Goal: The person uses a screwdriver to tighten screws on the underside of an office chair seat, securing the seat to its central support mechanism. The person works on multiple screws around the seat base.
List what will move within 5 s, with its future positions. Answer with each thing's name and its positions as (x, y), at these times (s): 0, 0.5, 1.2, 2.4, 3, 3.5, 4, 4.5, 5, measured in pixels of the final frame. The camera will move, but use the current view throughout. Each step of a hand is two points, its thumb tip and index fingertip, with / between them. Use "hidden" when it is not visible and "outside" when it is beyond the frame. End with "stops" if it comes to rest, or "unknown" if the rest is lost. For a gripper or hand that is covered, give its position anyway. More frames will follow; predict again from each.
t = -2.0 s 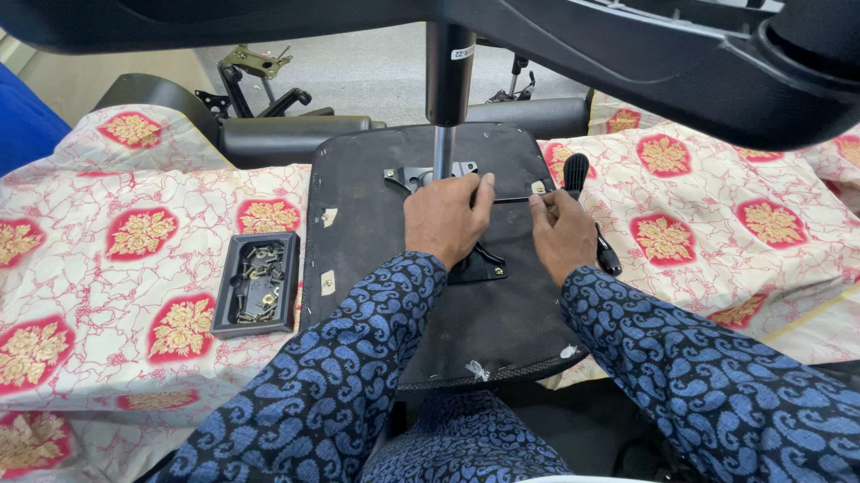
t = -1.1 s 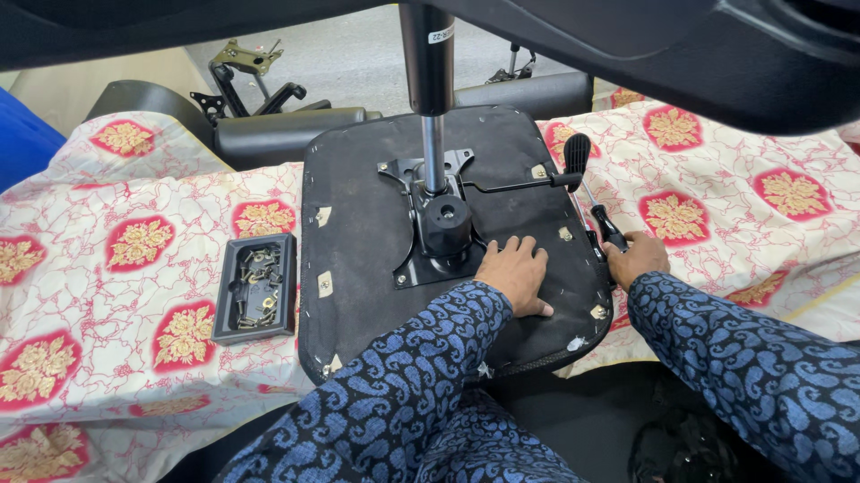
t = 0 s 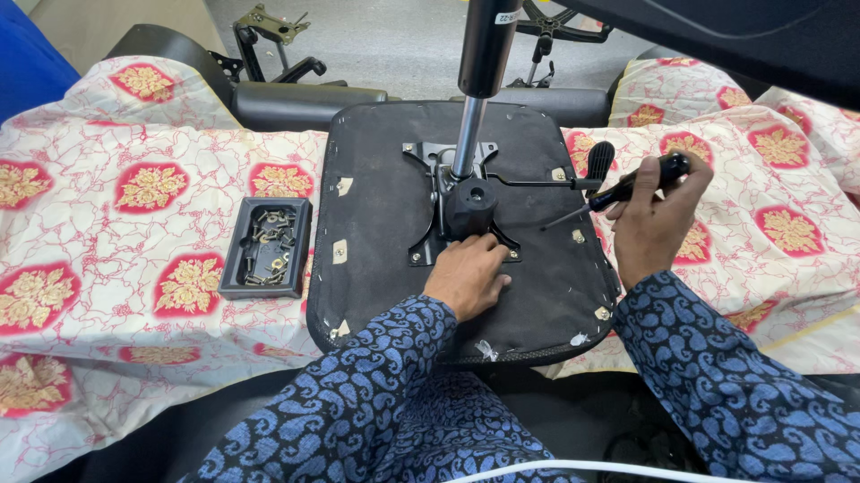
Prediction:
black-handled screwdriver: (621, 190) (561, 205) (548, 204) (540, 189) stops
left hand: (507, 281)/(503, 256) (515, 325)/(496, 248) stops
right hand: (651, 157)/(666, 155) (558, 190)/(591, 161) (535, 197)/(556, 166) (545, 158)/(553, 134) (550, 161)/(556, 148) (557, 162)/(565, 139) (558, 154)/(567, 150) (568, 148)/(567, 137) (570, 162)/(561, 146)

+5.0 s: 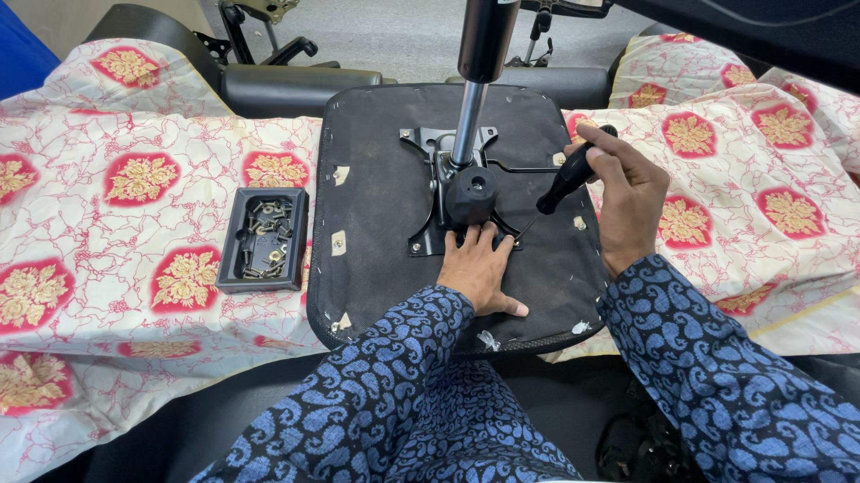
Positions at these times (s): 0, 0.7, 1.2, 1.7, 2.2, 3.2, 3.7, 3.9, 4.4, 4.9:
right hand: (591, 151)/(582, 134) (611, 152)/(598, 132) (602, 158)/(600, 129) (581, 142)/(582, 118) (579, 137)/(580, 122) (593, 128)/(592, 120) (585, 132)/(598, 113) (592, 145)/(582, 126) (599, 146)/(587, 132) (598, 155)/(582, 128)

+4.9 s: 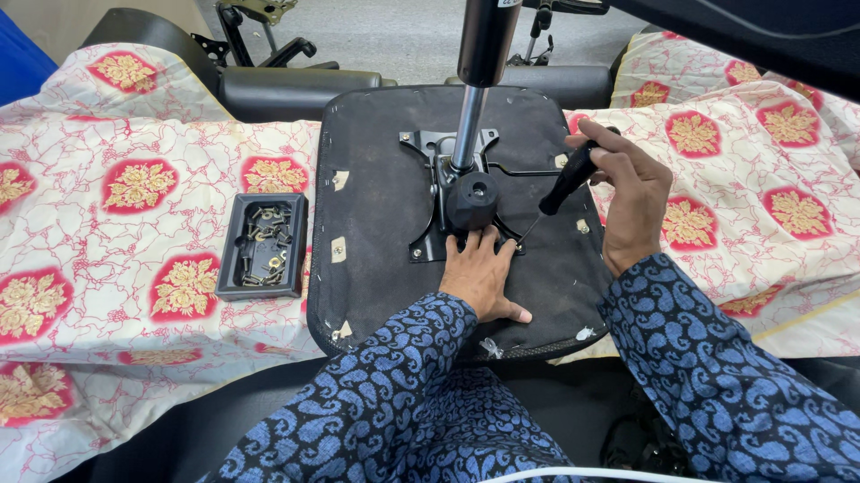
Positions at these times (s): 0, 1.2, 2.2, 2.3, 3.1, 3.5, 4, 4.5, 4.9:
right hand: (599, 158)/(583, 131) (596, 139)/(590, 127) (599, 143)/(589, 121) (591, 136)/(590, 128) (610, 136)/(600, 115) (613, 131)/(614, 117) (607, 133)/(608, 123) (616, 139)/(606, 131) (599, 143)/(591, 121)

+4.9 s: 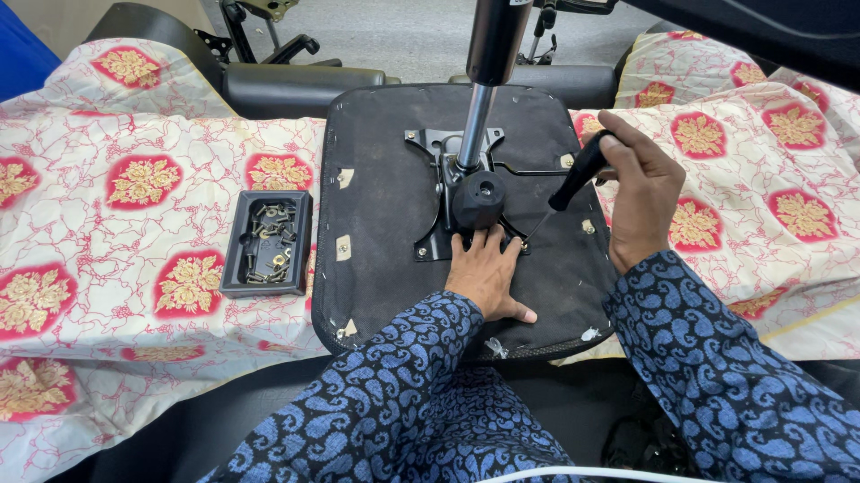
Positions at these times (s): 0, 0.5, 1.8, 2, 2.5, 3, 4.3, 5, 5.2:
right hand: (609, 141)/(602, 119) (606, 137)/(605, 114) (613, 140)/(600, 125) (606, 126)/(605, 119) (611, 124)/(608, 116) (623, 136)/(600, 118) (612, 146)/(596, 123) (624, 140)/(609, 121) (592, 139)/(599, 121)

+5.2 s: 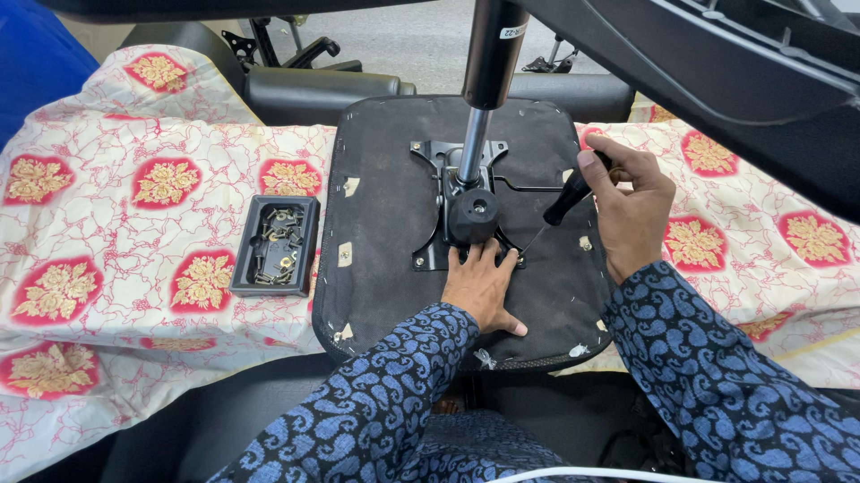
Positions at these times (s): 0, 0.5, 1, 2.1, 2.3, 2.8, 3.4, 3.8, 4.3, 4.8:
black-handled screwdriver: (570, 195) (571, 203) (570, 198) (552, 189) (565, 191) (559, 187) stops
right hand: (582, 160)/(589, 142) (594, 167)/(595, 157) (613, 176)/(589, 153) (574, 158)/(573, 134) (606, 156)/(582, 143) (586, 155)/(583, 133) (593, 157)/(589, 137) (584, 156)/(590, 142) (578, 144)/(586, 134) (571, 155)/(574, 145)

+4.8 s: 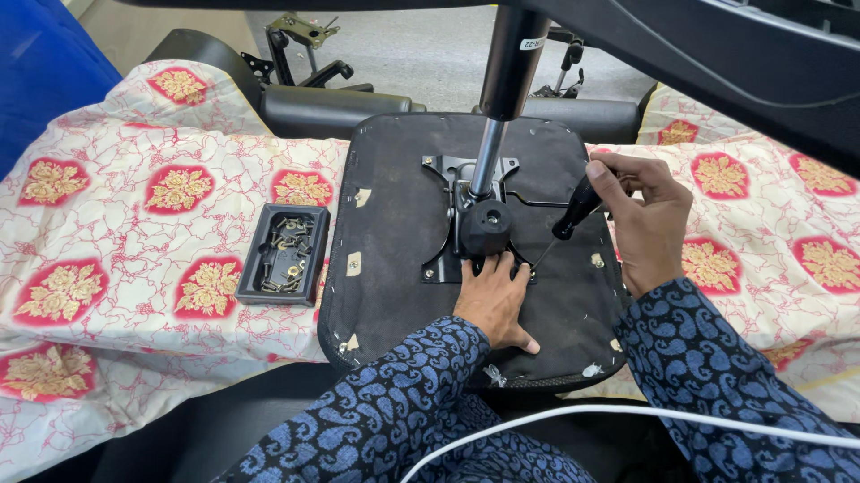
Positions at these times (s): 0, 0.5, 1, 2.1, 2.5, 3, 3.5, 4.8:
right hand: (594, 171)/(597, 160) (608, 154)/(611, 161) (613, 171)/(607, 162) (609, 169)/(602, 153) (620, 164)/(605, 143) (603, 161)/(599, 142) (589, 177)/(599, 147) (617, 164)/(611, 156)

